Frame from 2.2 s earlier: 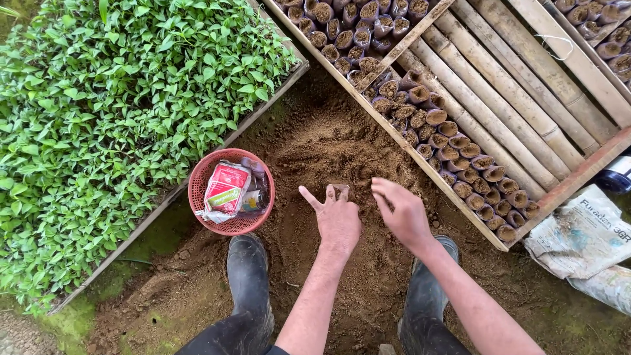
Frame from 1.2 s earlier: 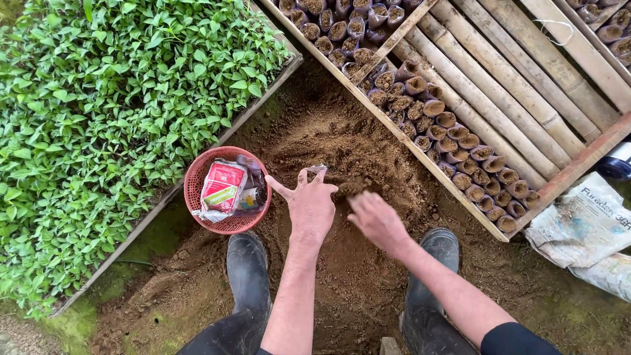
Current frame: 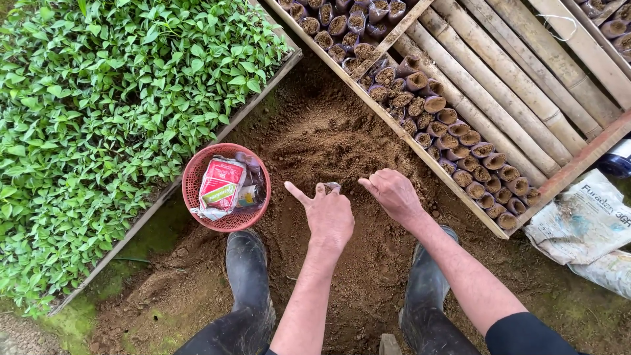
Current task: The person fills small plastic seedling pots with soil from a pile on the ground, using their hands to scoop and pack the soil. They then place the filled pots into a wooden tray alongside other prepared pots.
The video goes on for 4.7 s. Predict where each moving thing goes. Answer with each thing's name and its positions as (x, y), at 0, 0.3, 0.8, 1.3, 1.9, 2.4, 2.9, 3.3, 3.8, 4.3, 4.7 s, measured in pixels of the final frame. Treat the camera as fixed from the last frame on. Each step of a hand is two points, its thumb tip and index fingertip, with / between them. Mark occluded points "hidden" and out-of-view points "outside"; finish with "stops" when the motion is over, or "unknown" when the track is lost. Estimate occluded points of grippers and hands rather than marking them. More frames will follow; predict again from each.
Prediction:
small plastic seedling pot: (330, 188) (322, 187) (347, 191) (348, 192) (350, 189) (352, 192) (352, 188) (354, 191) (335, 180) (350, 185) (331, 177)
left hand: (341, 212)/(343, 211) (334, 207)/(333, 207) (355, 221)/(358, 222) (356, 221)/(357, 218) (361, 214)/(361, 212) (361, 214)/(361, 212) (362, 214)/(361, 211) (367, 215)/(363, 211) (349, 206)/(347, 202) (359, 213)/(359, 214) (340, 200)/(343, 202)
right hand: (364, 181)/(376, 189) (359, 186)/(353, 179) (371, 176)/(369, 176) (375, 190)/(366, 186) (373, 194)/(360, 187) (370, 179)/(361, 175) (364, 187)/(358, 184) (367, 195)/(352, 192) (383, 194)/(363, 189) (372, 189)/(365, 178) (368, 196)/(358, 189)

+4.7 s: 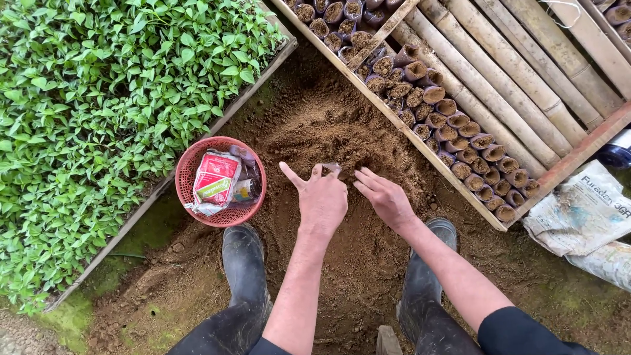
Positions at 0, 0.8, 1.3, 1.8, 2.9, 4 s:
small plastic seedling pot: (329, 170) (324, 171) (346, 177) (312, 166) (339, 177) (347, 177)
left hand: (339, 193)/(341, 195) (335, 199)/(337, 200) (352, 203)/(356, 207) (324, 189)/(330, 194) (346, 204)/(347, 203) (356, 201)/(359, 201)
right hand: (367, 189)/(357, 182) (371, 194)/(360, 186) (369, 178)/(360, 166) (362, 184)/(346, 176) (368, 176)/(361, 171) (364, 187)/(351, 176)

